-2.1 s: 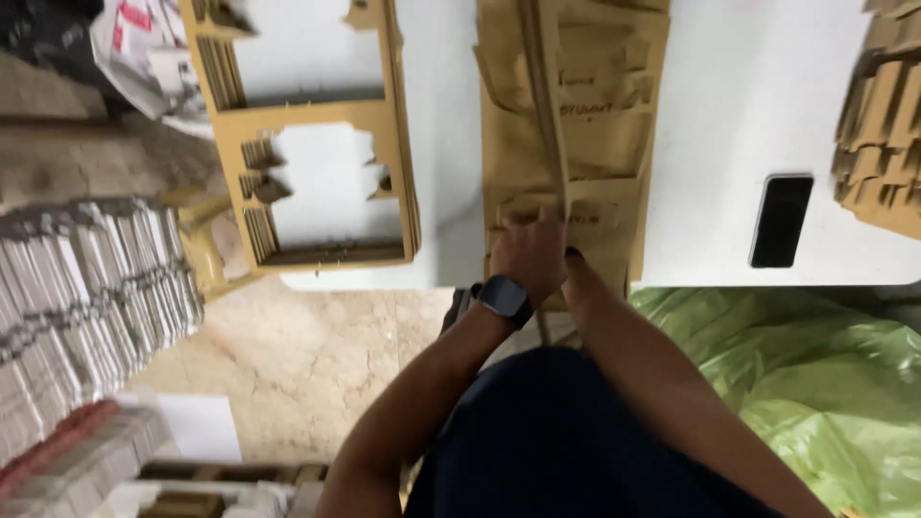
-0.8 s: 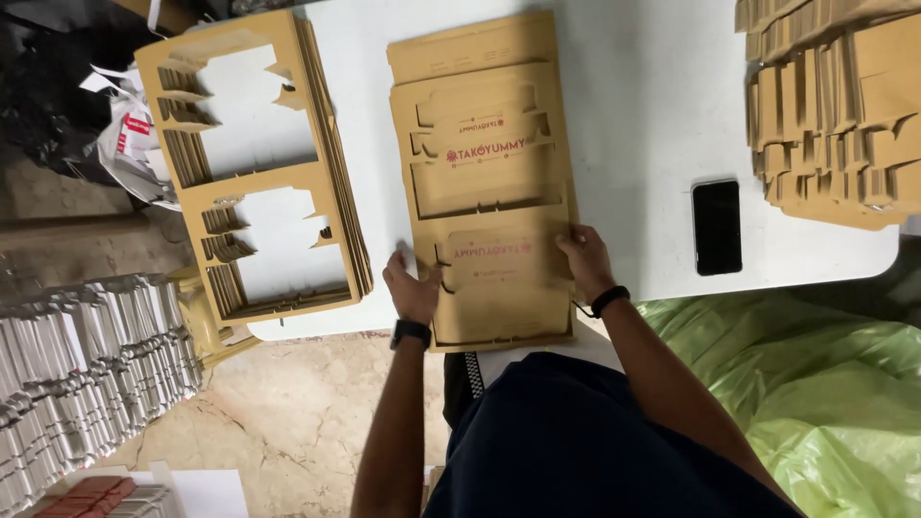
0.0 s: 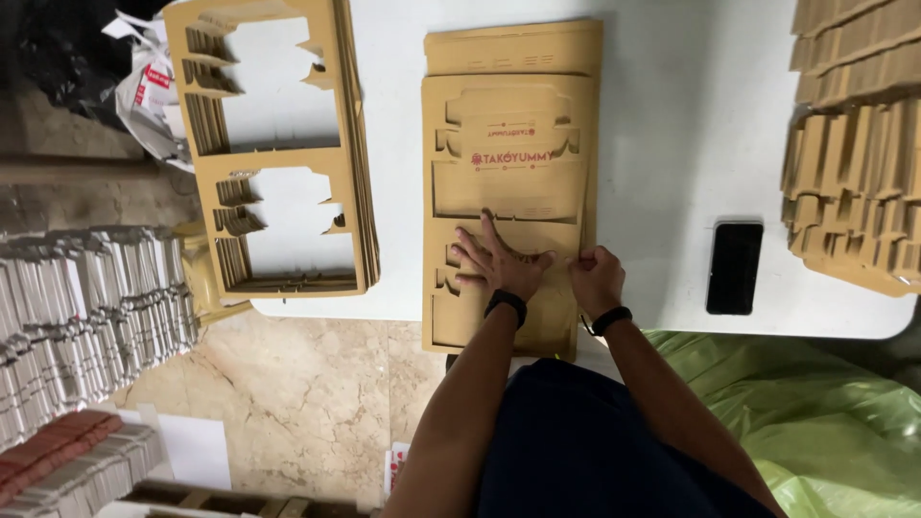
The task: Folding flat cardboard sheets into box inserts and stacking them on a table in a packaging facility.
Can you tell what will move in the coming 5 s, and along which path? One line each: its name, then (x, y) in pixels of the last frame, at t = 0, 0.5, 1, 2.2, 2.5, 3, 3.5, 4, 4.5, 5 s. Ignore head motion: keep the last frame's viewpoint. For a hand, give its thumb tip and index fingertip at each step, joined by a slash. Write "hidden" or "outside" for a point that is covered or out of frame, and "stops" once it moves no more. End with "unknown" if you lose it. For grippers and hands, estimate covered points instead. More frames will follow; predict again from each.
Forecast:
bunch of brown cardboard cut-out frames: (505, 222) (508, 216) (508, 216) (511, 213) (505, 222) (494, 221) (490, 212) (497, 217) stops
left hand: (558, 252)/(479, 215) (557, 250)/(480, 211) (553, 247)/(479, 211) (554, 262)/(484, 210) (561, 262)/(491, 210) (551, 264)/(492, 215) (534, 247)/(494, 214) (544, 294)/(514, 225) (533, 297)/(533, 228) (549, 304)/(532, 229)
right hand: (569, 260)/(578, 260) (571, 262)/(579, 263) (551, 240)/(580, 263) (567, 280)/(576, 272) (569, 286)/(575, 282) (556, 292)/(565, 290) (548, 289)/(550, 294) (553, 306)/(571, 308) (552, 338)/(567, 343) (551, 284)/(553, 304)

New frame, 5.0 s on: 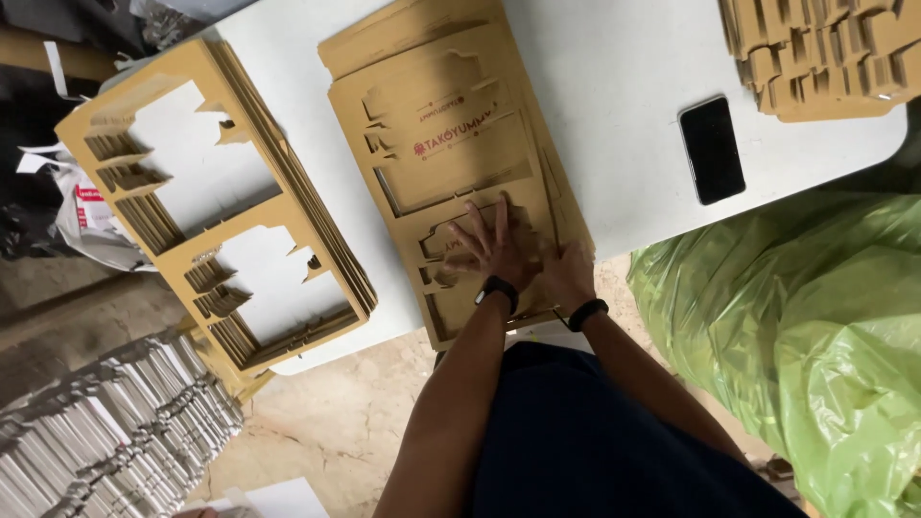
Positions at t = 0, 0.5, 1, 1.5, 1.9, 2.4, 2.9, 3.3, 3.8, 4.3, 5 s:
bunch of die-cut Takoyummy box blanks: (486, 266) (488, 263) (493, 268) (492, 258) (484, 261) (491, 263) (504, 259) (495, 261) (491, 258) (495, 257) (499, 251)
left hand: (545, 262)/(499, 197) (552, 261)/(497, 193) (532, 260)/(510, 195) (511, 234)/(452, 202) (520, 219)/(444, 202) (524, 216)/(443, 198) (459, 226)/(407, 207) (441, 232)/(408, 211) (431, 251)/(399, 218) (420, 256)/(398, 231) (428, 255)/(399, 222)
right hand: (540, 243)/(550, 260) (550, 221)/(548, 247) (555, 223)/(570, 237) (526, 219)/(555, 213) (528, 214)/(523, 231) (534, 200)/(538, 217) (537, 205)/(538, 214) (533, 212)/(543, 225) (534, 206)/(544, 215) (535, 203)/(542, 209) (547, 201)/(558, 211)

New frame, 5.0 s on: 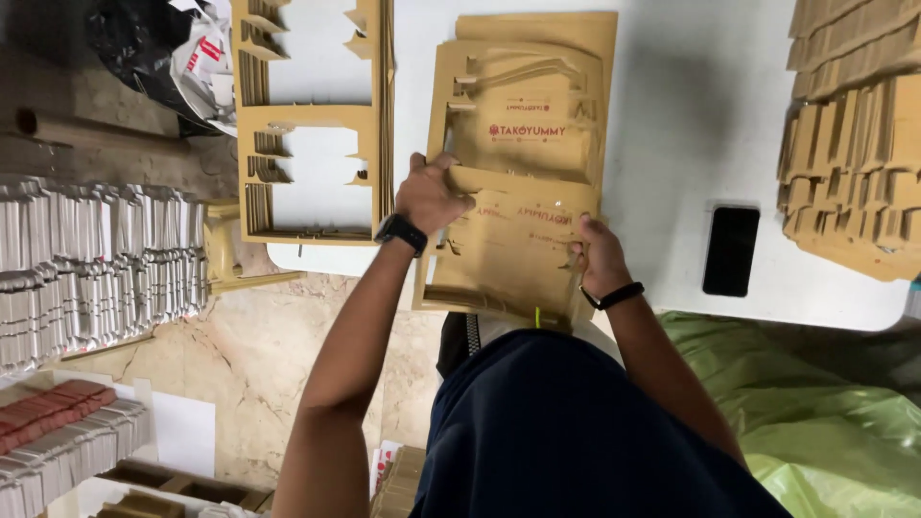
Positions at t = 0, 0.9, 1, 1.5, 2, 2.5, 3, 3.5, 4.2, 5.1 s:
bunch of brown cardboard cut-out frames: (520, 186) (398, 111) (336, 114) (189, 71) (182, 89) (164, 15) (308, 109) stops
left hand: (467, 203)/(457, 166) (276, 159)/(258, 93) (224, 159)/(193, 97) (107, 109)/(89, 49) (112, 124)/(112, 78) (89, 55)/outside (261, 135)/(261, 104) (248, 122)/(202, 54) (352, 247)/(357, 229) (464, 273)/(441, 271)
right hand: (582, 214)/(587, 227) (477, 130)/outside (441, 120)/(475, 2) (284, 105)/(287, 34) (259, 123)/(262, 64) (250, 56)/outside (350, 134)/(362, 102) (336, 130)/(359, 88) (566, 281)/(610, 298) (559, 285)/(593, 289)

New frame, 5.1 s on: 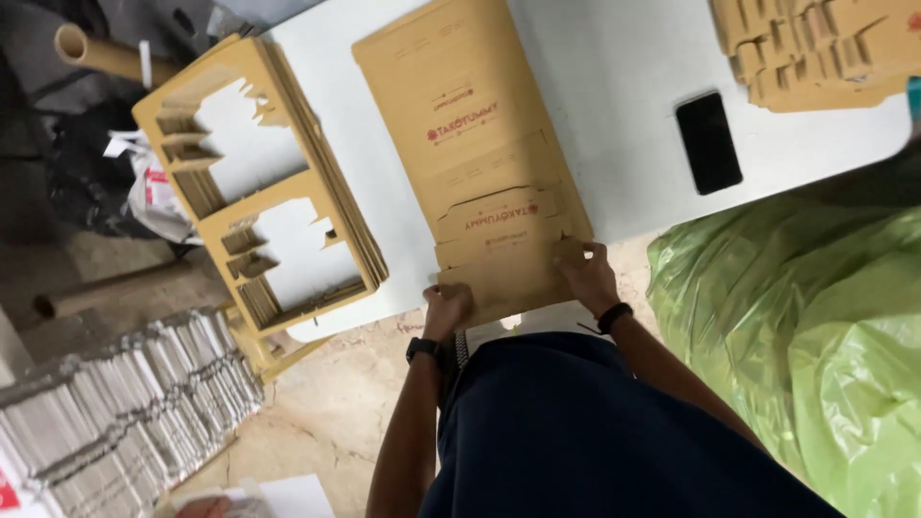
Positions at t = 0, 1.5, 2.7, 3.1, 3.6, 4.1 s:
bunch of die-cut Takoyummy box blanks: (504, 255) (509, 215) outside outside outside outside
left hand: (461, 286)/(442, 290) (464, 256)/(443, 238) (599, 210)/(577, 173) (542, 346)/(520, 332) (476, 292)/(449, 289) (468, 263)/(454, 272)
right hand: (552, 258)/(588, 245) (559, 231)/(570, 215) outside outside (783, 39)/(766, 55) (563, 239)/(585, 211)

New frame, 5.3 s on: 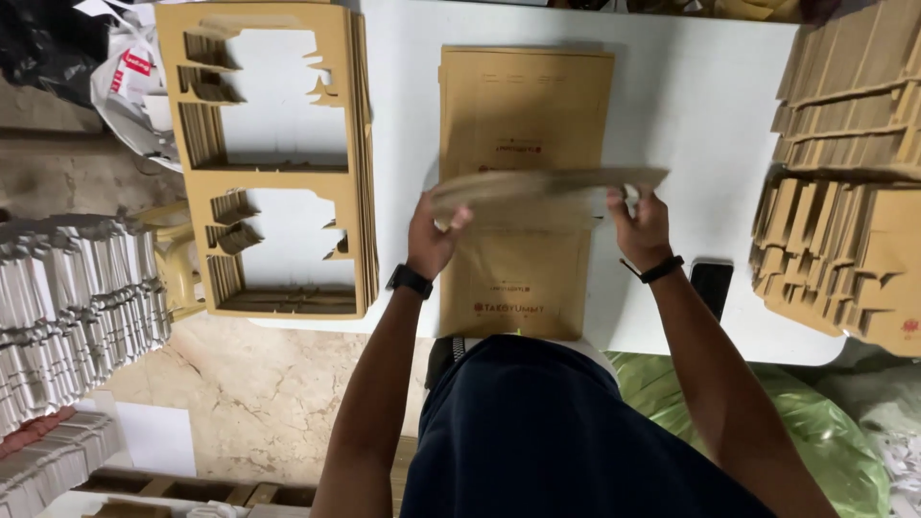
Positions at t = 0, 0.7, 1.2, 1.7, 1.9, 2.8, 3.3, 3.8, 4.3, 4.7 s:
bunch of printed Takoyummy cardboard sheets: (524, 201) (528, 226) (521, 210) (521, 223) (521, 227) (521, 237) (517, 240) stops
left hand: (473, 212)/(455, 191) (455, 160)/(462, 173) (465, 246)/(453, 217) (460, 285)/(460, 268) (477, 320)/(467, 289) (469, 362)/(446, 319) (458, 323)/(447, 324) (457, 330)/(443, 320) (466, 361)/(435, 311) (465, 378)/(431, 308)
right hand: (610, 193)/(616, 195) (594, 164)/(598, 176) (610, 249)/(619, 230) (606, 289)/(596, 277) (589, 313)/(599, 288) (571, 365)/(573, 315) (462, 336)/(478, 346) (474, 330)/(483, 345) (567, 332)/(584, 324) (560, 335)/(578, 327)

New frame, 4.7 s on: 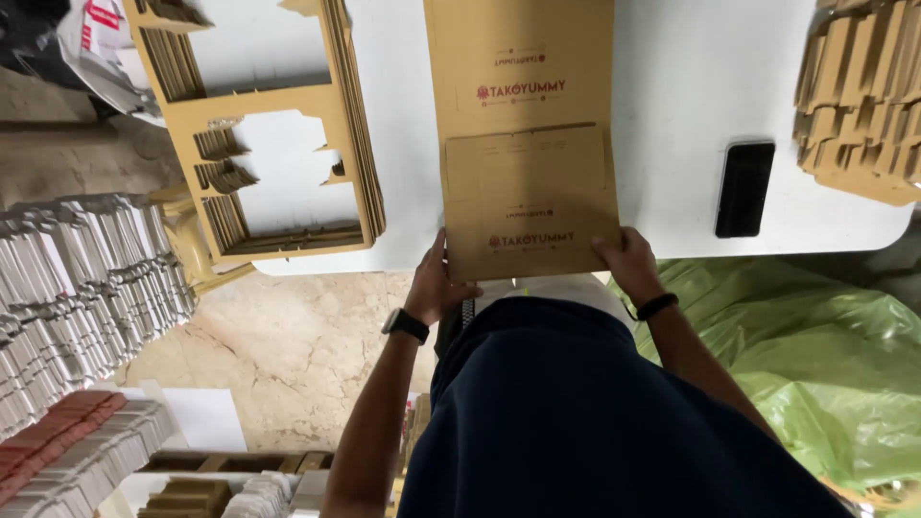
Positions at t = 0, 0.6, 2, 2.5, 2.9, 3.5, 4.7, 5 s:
left hand: (489, 287)/(444, 220) (476, 273)/(452, 231) (477, 244)/(457, 238) (473, 240)/(454, 234) (469, 254)/(450, 253) (477, 257)/(453, 246) (462, 213)/(458, 201) (461, 217)/(458, 205)
right hand: (587, 237)/(606, 230) (582, 265)/(609, 216) (606, 213)/(617, 181) (562, 113)/(568, 81) (589, 102)/(614, 88) (588, 101)/(612, 90) (580, 182)/(590, 170) (577, 183)/(587, 171)

